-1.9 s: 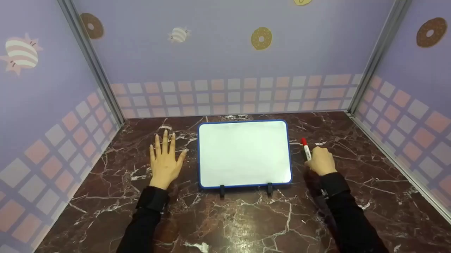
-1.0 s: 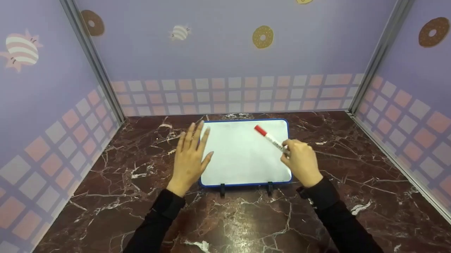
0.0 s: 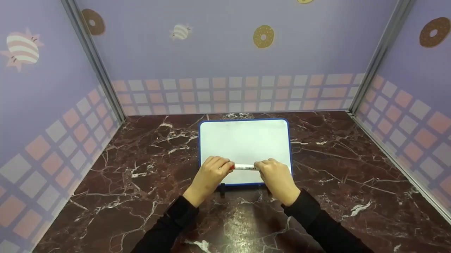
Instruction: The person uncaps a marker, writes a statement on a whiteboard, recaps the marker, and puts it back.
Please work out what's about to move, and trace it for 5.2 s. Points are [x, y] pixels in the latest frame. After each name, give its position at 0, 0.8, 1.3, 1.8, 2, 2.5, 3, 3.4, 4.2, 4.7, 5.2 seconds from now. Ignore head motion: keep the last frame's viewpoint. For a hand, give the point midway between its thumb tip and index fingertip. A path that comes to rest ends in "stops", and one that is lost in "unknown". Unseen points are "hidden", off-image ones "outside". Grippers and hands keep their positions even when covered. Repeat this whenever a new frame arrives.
white marker with red end: [246, 167] [250, 159] [251, 159] [250, 161] [250, 161] [249, 162] [248, 163] [245, 167] [248, 166] [248, 161] [251, 166]
red marker cap: [232, 167] [222, 158] [188, 146] [176, 162] [175, 167] [174, 169] [173, 171] stops
left hand: [231, 164] [221, 154] [191, 141] [173, 158] [170, 162] [172, 164] [196, 141] [236, 166] [235, 164] [233, 161] [237, 164]
right hand: [255, 164] [262, 157] [262, 157] [262, 158] [261, 158] [261, 159] [259, 160] [254, 163] [250, 158] [246, 157] [243, 163]

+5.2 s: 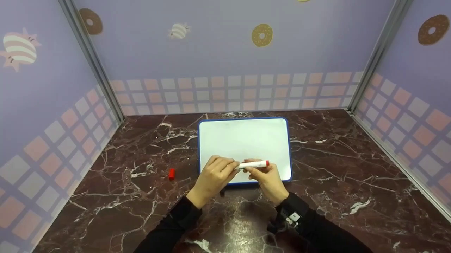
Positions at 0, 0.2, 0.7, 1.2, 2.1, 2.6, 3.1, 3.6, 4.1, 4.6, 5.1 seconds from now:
white marker with red end: [250, 164] [250, 164] [254, 159] [241, 147] [229, 142] [229, 147] [230, 145] [233, 145] [234, 142] [234, 147] [236, 147]
left hand: [236, 163] [237, 163] [207, 137] [196, 143] stops
right hand: [243, 162] [244, 161] [254, 152] [232, 143] [222, 137] [224, 143] [224, 140] [228, 140] [227, 137] [228, 142] [230, 143]

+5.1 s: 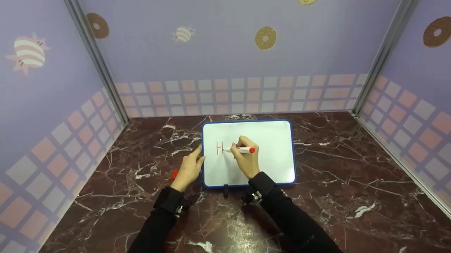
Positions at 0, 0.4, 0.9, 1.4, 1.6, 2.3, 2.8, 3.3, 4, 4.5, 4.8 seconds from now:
white marker with red end: [240, 150] [241, 149] [244, 148] [241, 151] [243, 151] [247, 145] [248, 148] [250, 149] [252, 145] [254, 150] [257, 148]
right hand: [234, 145] [236, 143] [239, 143] [236, 146] [238, 146] [241, 140] [243, 143] [246, 144] [246, 140] [249, 145] [252, 143]

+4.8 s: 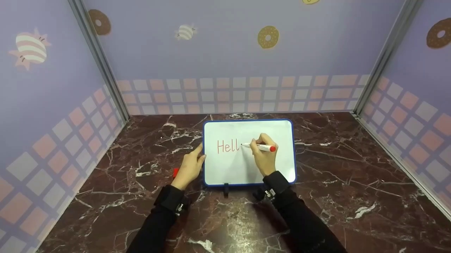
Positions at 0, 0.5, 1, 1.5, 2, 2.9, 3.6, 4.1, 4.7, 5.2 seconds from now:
white marker with red end: [259, 147] [259, 146] [257, 147] [264, 145] [269, 146] [271, 145] [275, 146] stops
right hand: [253, 142] [254, 142] [252, 142] [259, 140] [263, 141] [265, 140] [269, 141] stops

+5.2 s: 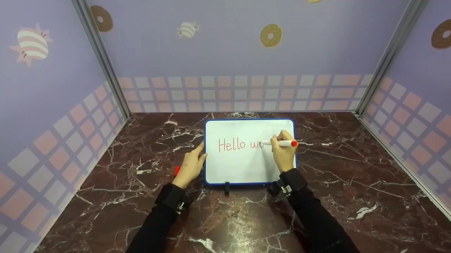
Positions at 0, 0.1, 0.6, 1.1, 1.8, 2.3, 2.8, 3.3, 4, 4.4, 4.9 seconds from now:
white marker with red end: [279, 143] [280, 143] [285, 144] [288, 146] [289, 143] [291, 141] [292, 147] [299, 145] [298, 145] [299, 141] [298, 139]
right hand: [274, 139] [275, 138] [280, 138] [282, 141] [284, 137] [285, 135] [287, 141] [294, 140] [294, 140] [293, 135] [293, 133]

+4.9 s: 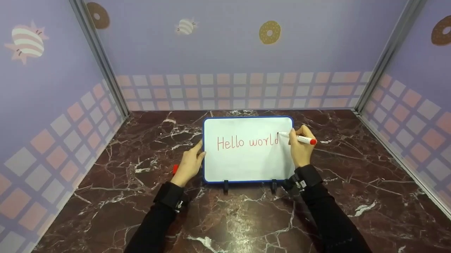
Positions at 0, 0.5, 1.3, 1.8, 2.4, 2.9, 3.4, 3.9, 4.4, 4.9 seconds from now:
white marker with red end: [297, 137] [299, 142] [303, 139] [303, 142] [304, 143] [322, 136] [341, 136] [341, 136] [323, 136] [279, 151]
red marker cap: [175, 169] [175, 169] [175, 169] [175, 169] [175, 169] [175, 169] [175, 169] [173, 165] [197, 140] [235, 159]
left hand: [202, 142] [202, 143] [202, 143] [202, 143] [202, 143] [199, 142] [172, 166] [168, 163] [196, 141] [229, 158]
right hand: [292, 131] [294, 136] [297, 133] [298, 136] [299, 138] [317, 130] [335, 128] [335, 128] [317, 129] [274, 146]

